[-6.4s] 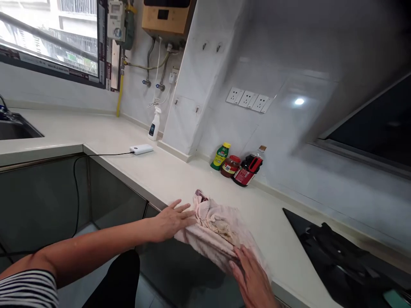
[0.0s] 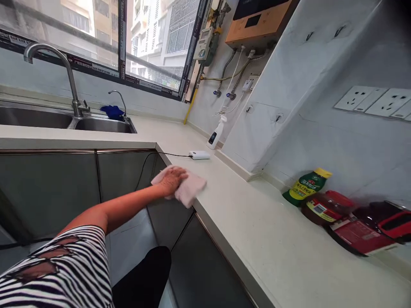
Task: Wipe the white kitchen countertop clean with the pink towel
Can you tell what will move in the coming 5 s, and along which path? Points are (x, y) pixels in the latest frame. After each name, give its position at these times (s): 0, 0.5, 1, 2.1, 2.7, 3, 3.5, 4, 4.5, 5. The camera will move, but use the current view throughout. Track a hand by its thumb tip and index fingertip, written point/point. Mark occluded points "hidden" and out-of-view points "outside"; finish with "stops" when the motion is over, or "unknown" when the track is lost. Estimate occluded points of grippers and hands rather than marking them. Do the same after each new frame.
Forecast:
pink towel: (182, 185) (194, 196) outside (258, 277) hidden hidden outside outside outside outside
left hand: (181, 183)/(188, 179) (194, 195)/(201, 192) outside (260, 236)/(259, 231) (264, 238)/(260, 233) (267, 241)/(261, 234) (266, 245)/(259, 241) (263, 252)/(258, 243) (259, 257)/(257, 243) (257, 247)/(253, 233)

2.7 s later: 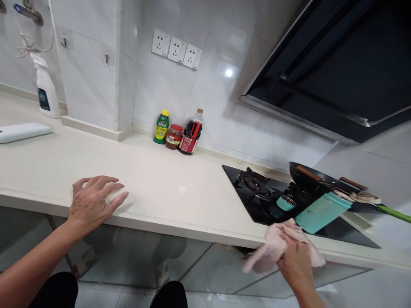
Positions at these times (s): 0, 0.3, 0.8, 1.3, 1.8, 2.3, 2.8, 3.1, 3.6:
pink towel: (284, 246) (302, 253) (183, 233) (209, 232) (230, 228) (231, 225) (222, 181) (203, 172) (177, 208)
left hand: (123, 192)/(122, 189) (126, 192)/(124, 190) (127, 196)/(125, 196) (128, 203)/(125, 198) (127, 209)/(126, 199) (123, 202)/(121, 193) (123, 207)/(125, 193) (124, 207)/(125, 190) (124, 196)/(122, 189)
right hand: (280, 252)/(279, 236) (300, 248)/(299, 239) (199, 232)/(190, 211) (213, 212)/(213, 203) (227, 210)/(229, 205) (220, 208)/(219, 205) (211, 174)/(214, 172) (194, 165)/(196, 162) (161, 209)/(155, 199)

